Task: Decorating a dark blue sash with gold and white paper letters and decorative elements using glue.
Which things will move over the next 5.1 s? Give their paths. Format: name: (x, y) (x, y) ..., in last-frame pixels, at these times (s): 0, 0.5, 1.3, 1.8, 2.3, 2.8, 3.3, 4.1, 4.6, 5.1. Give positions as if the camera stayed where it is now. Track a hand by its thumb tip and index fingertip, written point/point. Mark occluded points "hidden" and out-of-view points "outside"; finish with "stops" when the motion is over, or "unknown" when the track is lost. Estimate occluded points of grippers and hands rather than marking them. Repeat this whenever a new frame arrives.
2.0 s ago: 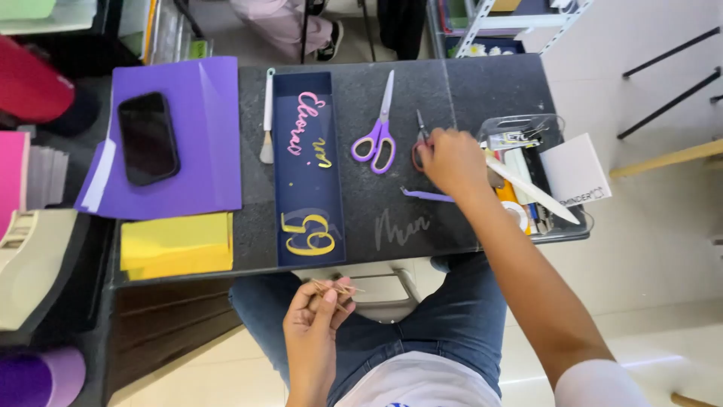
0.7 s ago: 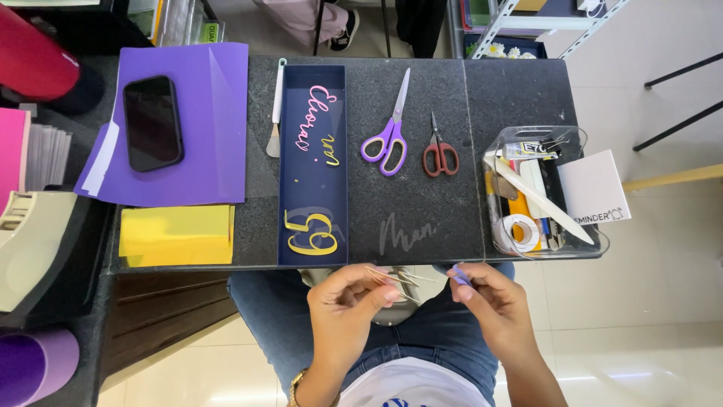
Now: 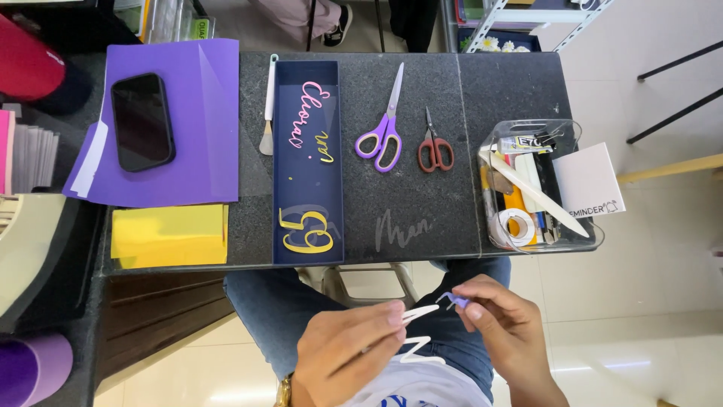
purple tweezers: (459, 301) (444, 323) (440, 319) (444, 293) (440, 289) (431, 284) (369, 282) (395, 277) stops
paper letter M: (416, 336) (427, 327) (430, 321) (425, 284) (431, 269) (431, 267) (369, 261) (399, 250) stops
left hand: (404, 336)/(401, 334) (412, 337)/(414, 335) (410, 337)/(415, 328) (453, 327)/(450, 288) (452, 305)/(451, 292) (431, 298)/(434, 290) (368, 293)/(382, 281) (392, 291)/(407, 275) stops
right hand: (467, 306)/(455, 292) (452, 331)/(441, 320) (449, 329)/(440, 317) (449, 304)/(444, 306) (436, 304)/(439, 304) (431, 291)/(434, 294) (538, 192)/(534, 180) (417, 253)/(412, 252) (420, 252)/(413, 246) (419, 254)/(414, 246)

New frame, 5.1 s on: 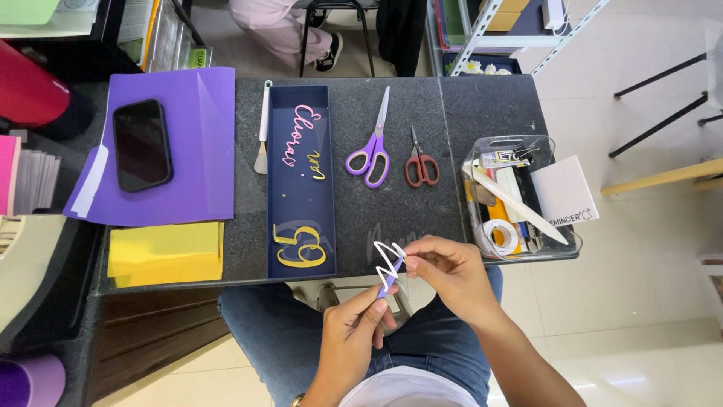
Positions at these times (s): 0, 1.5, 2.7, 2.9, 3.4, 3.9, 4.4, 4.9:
purple tweezers: (386, 285) (385, 280) (455, 255) (439, 249) (426, 231) (445, 299) (423, 328) (429, 345)
paper letter M: (389, 262) (395, 263) (460, 235) (443, 228) (422, 213) (450, 291) (436, 318) (442, 337)
glue tube with binder clip: (505, 158) (505, 158) (452, 295) (443, 318) (464, 304) (476, 295) (436, 323) (435, 350)
small white glue cap: hidden hidden hidden hidden (443, 292) (496, 286) (453, 301) (454, 302)
left hand: (382, 300)/(398, 287) (377, 292)/(393, 295) (447, 271)/(456, 278) (437, 265)/(446, 273) (426, 247)/(436, 252) (443, 304)/(435, 322) (423, 331)/(419, 348) (424, 351)/(420, 369)
right hand: (406, 263)/(400, 256) (431, 261)/(426, 230) unknown

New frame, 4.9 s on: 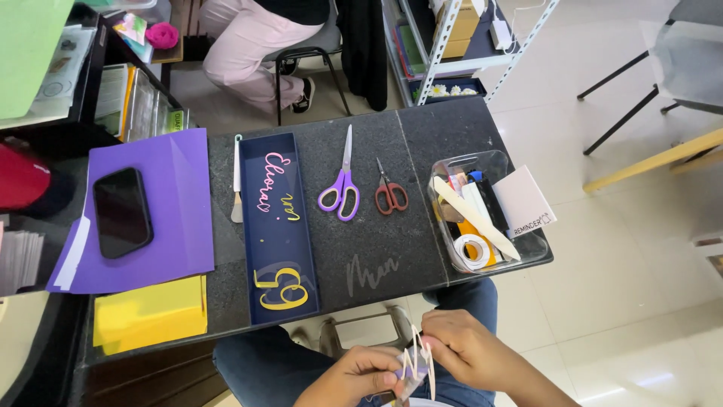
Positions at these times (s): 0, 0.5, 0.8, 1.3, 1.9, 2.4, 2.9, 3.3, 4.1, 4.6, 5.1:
purple tweezers: (404, 372) (397, 360) (396, 352) (404, 322) (410, 326) (413, 333) (420, 330) (415, 342) (389, 326) (401, 325) (417, 351)
paper letter M: (417, 362) (409, 345) (409, 336) (416, 306) (424, 313) (427, 321) (434, 321) (428, 330) (396, 311) (406, 310) (427, 341)
glue tube with binder clip: (409, 376) (404, 361) (405, 347) (408, 330) (414, 316) (423, 323) (420, 315) (421, 325) (401, 319) (416, 319) (417, 326)
small white glue cap: (423, 326) (422, 327) (419, 320) (419, 287) (432, 294) (440, 305) hidden hidden (446, 230) stops
left hand: (399, 379)/(400, 398) (395, 366)/(397, 383) (395, 355)/(394, 377) (400, 327)/(405, 344) (409, 331)/(409, 351) (410, 337)/(408, 354) (415, 335)/(411, 352) (411, 346)/(410, 366) (385, 333)/(394, 350) (397, 335)/(404, 351) (415, 360)/(422, 374)
right hand: (422, 337)/(444, 351) (427, 333)/(424, 337) (440, 291)/(453, 277) (452, 241)/(452, 231) (432, 299)/(423, 302) (439, 308)/(445, 311) (420, 310)/(458, 309) (436, 321)/(436, 322) (447, 235)/(450, 225) (409, 324)/(409, 328) (413, 333)/(417, 331)

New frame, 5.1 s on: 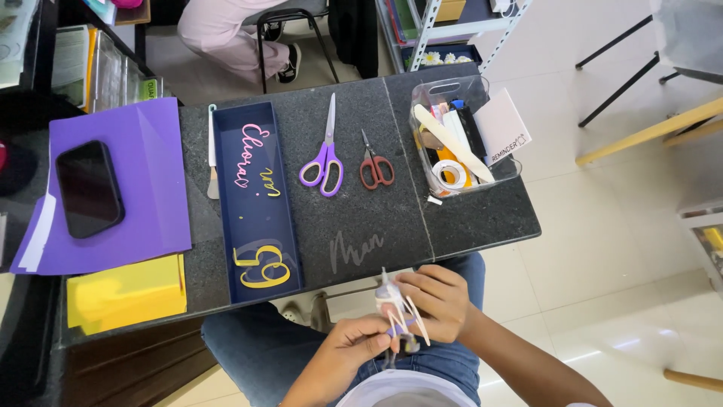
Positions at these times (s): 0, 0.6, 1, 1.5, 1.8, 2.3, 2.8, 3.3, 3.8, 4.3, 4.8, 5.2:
purple tweezers: (396, 329) (398, 329) (404, 348) (410, 356) (409, 356) (408, 357) (407, 357) (409, 357) (410, 358) (409, 357) (413, 360) (414, 361)
paper letter M: (407, 319) (422, 294) (424, 313) (433, 323) (432, 322) (431, 323) (430, 323) (432, 324) (433, 326) stops
glue tube with binder clip: (392, 308) (557, 316) (526, 364) (487, 393) (487, 389) (483, 389) (491, 387) (486, 389) (484, 388) (493, 378) (514, 350) (511, 349)
left hand: (394, 339)/(401, 352) (389, 336)/(405, 344) (395, 359)/(413, 361) (402, 372)/(411, 373) (402, 372)/(407, 375) (401, 374)/(406, 378) (397, 371)/(406, 372) (400, 373)/(401, 381) (400, 373)/(401, 383) (395, 371)/(403, 378) (399, 376)/(407, 381) (401, 378)/(409, 381)
right hand: (392, 313)/(396, 310) (544, 326)/(527, 297) (552, 389)/(487, 338) outside/(461, 355) outside/(457, 349) (476, 406)/(453, 349) (493, 403)/(464, 346) (486, 404)/(456, 347) (480, 403)/(454, 349) (510, 384)/(456, 353) (524, 366)/(505, 336) (513, 361)/(512, 325)

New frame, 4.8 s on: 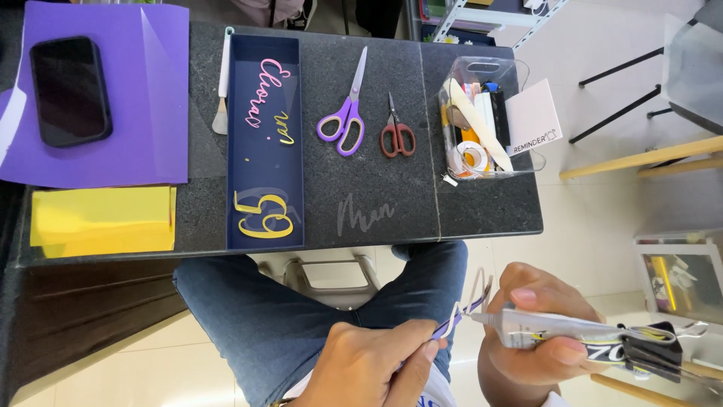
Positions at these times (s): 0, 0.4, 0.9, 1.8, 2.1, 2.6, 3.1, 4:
glue tube with binder clip: (559, 333) (554, 332) (549, 345) (557, 344) (553, 348) (552, 353) (551, 355) (555, 338)
right hand: (569, 350)/(551, 319) (558, 343)/(555, 309) (560, 366)/(528, 318) (572, 366)/(529, 315) (562, 368)/(532, 324) (555, 369)/(536, 338) (556, 371)/(529, 329) (555, 354)/(539, 318)

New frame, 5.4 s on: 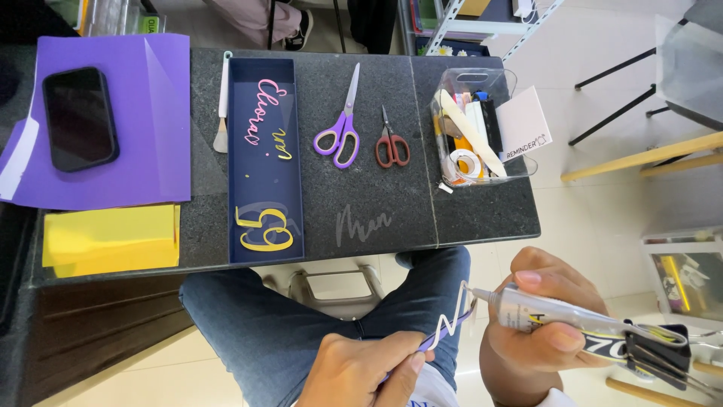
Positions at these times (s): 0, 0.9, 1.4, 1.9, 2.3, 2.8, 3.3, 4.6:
purple tweezers: (427, 344) (407, 333) stops
paper letter M: (454, 313) (437, 300) stops
glue tube with binder clip: (556, 320) (558, 346) (545, 347) (546, 348) (544, 355) (549, 351) (546, 337) (547, 325)
left hand: (416, 356)/(425, 355) (398, 349)/(413, 341) stops
right hand: (566, 335)/(542, 285) (566, 363)/(551, 332) (548, 363)/(527, 327) (551, 365)/(527, 323) (545, 367)/(515, 322) (555, 373)/(526, 319) (550, 357)/(524, 308) (551, 342)/(536, 294)

